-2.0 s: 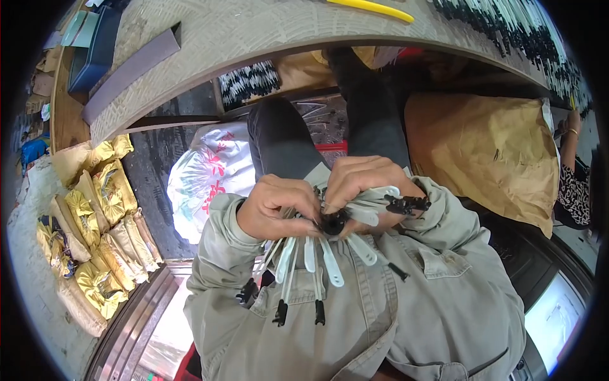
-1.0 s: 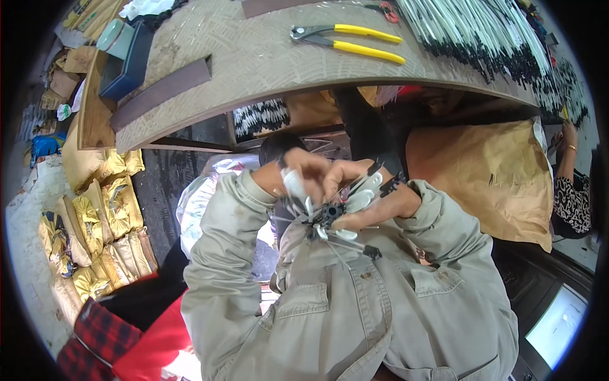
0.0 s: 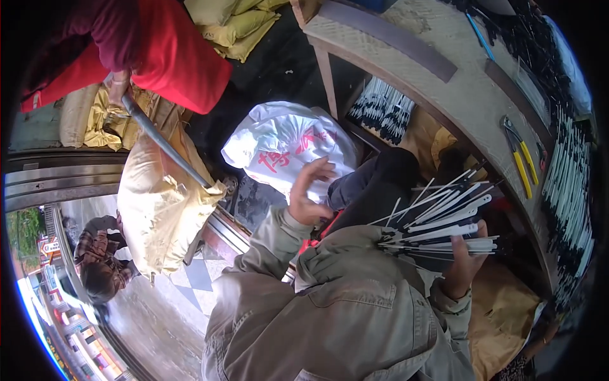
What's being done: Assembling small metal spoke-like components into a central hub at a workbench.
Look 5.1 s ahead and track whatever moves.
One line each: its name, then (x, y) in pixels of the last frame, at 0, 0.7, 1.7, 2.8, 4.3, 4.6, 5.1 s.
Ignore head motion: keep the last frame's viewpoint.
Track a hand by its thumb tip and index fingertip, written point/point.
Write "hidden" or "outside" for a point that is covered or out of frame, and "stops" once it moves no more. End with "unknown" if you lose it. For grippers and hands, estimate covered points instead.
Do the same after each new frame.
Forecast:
umbrella rib assembly with black hub: (440, 221) (404, 182) (401, 211) (464, 239) (479, 230) (471, 234) (448, 252)
white sack with red lettering: (288, 148) (315, 152) (328, 146) (344, 175) stops
left hand: (338, 208)/(319, 156) (352, 174)/(351, 168) (401, 188)/(396, 184) (295, 226)/(282, 214) (477, 239)/(480, 221) (467, 250)/(476, 223) (448, 271)/(458, 244)
right hand: (457, 235)/(466, 223) (421, 191)/(439, 189) (415, 225)/(433, 217) (451, 257)/(468, 244) (475, 245)/(487, 228) (474, 247)/(481, 226) (453, 261)/(454, 252)

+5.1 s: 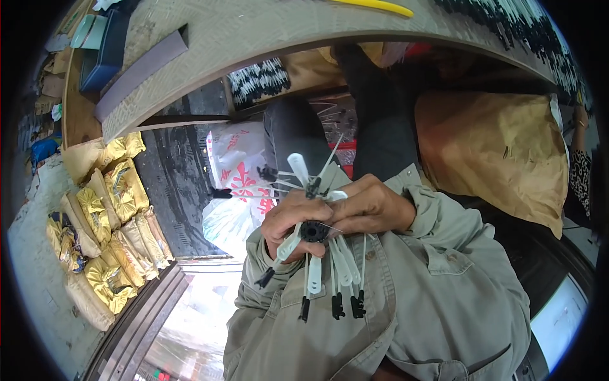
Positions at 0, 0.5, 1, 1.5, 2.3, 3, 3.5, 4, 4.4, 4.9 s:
umbrella rib assembly with black hub: (313, 232) (320, 230) (286, 189) (303, 212) (310, 215) (328, 227) (314, 225) (327, 228) (325, 225) (317, 211)
yellow-handled pliers: (373, 5) (373, 5) (373, 5) outside (395, 170) (385, 220) (376, 191) (385, 217) (390, 218) (369, 189)
left hand: (328, 254)/(322, 210) (341, 232)/(332, 207) (312, 190)/(300, 174) (337, 209)/(326, 181) (345, 224)/(338, 187) (351, 250)/(358, 200) (347, 233)/(340, 191) (350, 245)/(356, 199) (349, 248)/(353, 199) (354, 224)/(338, 186)
right hand: (334, 231)/(327, 220) (331, 223)/(340, 210) (330, 158)/(339, 152) (382, 35)/(396, 31) (373, 155)/(368, 146) (413, 224)/(396, 227) (393, 179)/(394, 181) (416, 245)/(395, 230) (408, 234)/(387, 208) (386, 194)/(386, 178)

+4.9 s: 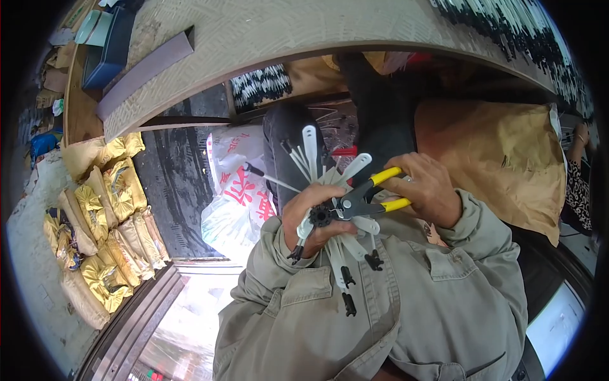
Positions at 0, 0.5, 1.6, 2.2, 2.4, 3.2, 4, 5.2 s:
umbrella rib assembly with black hub: (321, 216) (331, 212) (108, 14) outside (138, 10) stops
yellow-handled pliers: (369, 195) (392, 200) outside outside stops
bunch of white ribs with black tips: hidden hidden hidden hidden hidden hidden (427, 66) (333, 18)
right hand: (387, 201)/(388, 186) (414, 207)/(418, 192) outside unknown

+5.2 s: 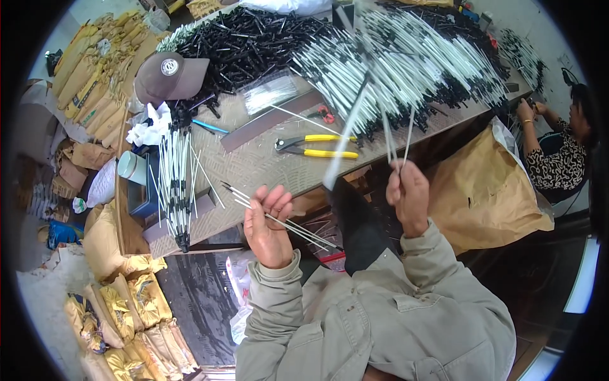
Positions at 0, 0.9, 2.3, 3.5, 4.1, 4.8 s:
bunch of white ribs with black tips: (278, 218) (274, 238) (273, 257) (265, 242) (315, 235) (350, 220)
left hand: (252, 202)/(265, 188) (240, 219)/(248, 206) (261, 242)/(281, 236) (238, 227)/(232, 213) (302, 216)/(319, 218) (340, 202)/(356, 203)
right hand: (404, 166)/(389, 167) (343, 264)/(330, 271) (313, 79)/(321, 76) (326, 85)/(334, 84) (395, 52)/(391, 51) unknown

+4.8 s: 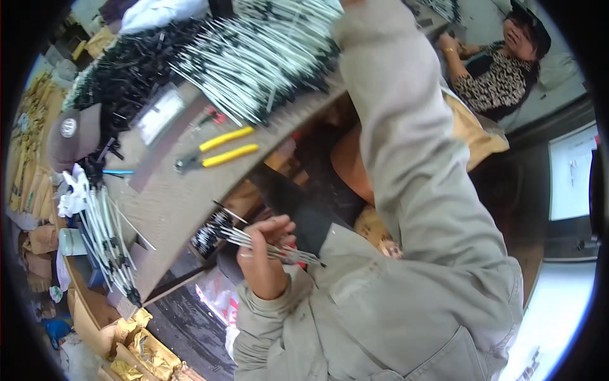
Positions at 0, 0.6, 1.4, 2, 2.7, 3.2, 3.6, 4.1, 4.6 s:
bunch of white ribs with black tips: (269, 248) (228, 255) (229, 270) (270, 252) (230, 265) (218, 282) (195, 353) (212, 316) (213, 301)
white hinged umbrella rib: hidden hidden (228, 115) (273, 98) (231, 205) (209, 268) hidden hidden hidden
left hand: (250, 234)/(271, 226) (218, 249)/(215, 233) (201, 264)/(216, 250) (228, 237)/(244, 231) (193, 259)/(200, 244) (180, 280)/(190, 268) outside (228, 315)/(243, 305) (214, 296)/(231, 289)

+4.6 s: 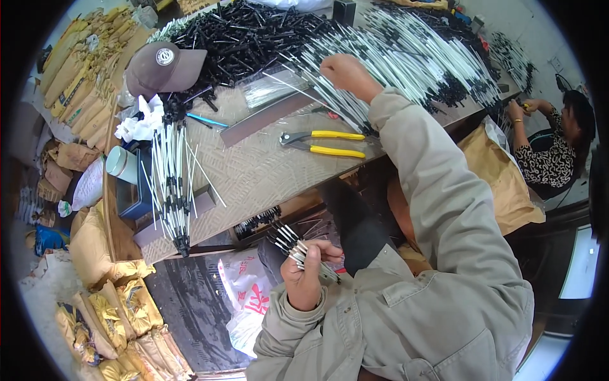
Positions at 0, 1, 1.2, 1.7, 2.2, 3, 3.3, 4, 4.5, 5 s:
bunch of white ribs with black tips: (303, 253) (307, 255) (301, 239) (290, 256) (276, 284) (356, 227) (357, 222) (320, 259) (338, 242) (344, 255)
white hinged umbrella rib: (319, 84) (401, 125) (347, 202) hidden hidden hidden hidden hidden hidden hidden
white hinged umbrella rib: hidden hidden hidden hidden hidden (497, 233) (428, 226) hidden hidden hidden
left hand: (309, 248)/(324, 246) (301, 239)/(312, 228) (291, 224)/(301, 207) (268, 245)/(265, 234) (274, 282)/(278, 268) (359, 211)/(359, 198) (355, 204)/(353, 186) (319, 247)/(309, 235) (354, 242)/(345, 224) (366, 260)/(365, 247)
right hand: (318, 73)/(320, 75) (395, 103)/(384, 107) (368, 201)/(367, 198) (322, 210)/(318, 202) (328, 93)/(329, 90) (566, 245)/(558, 233) (436, 220)/(435, 211) (373, 265)/(367, 238) (478, 365)/(456, 380) (355, 262)/(352, 249)

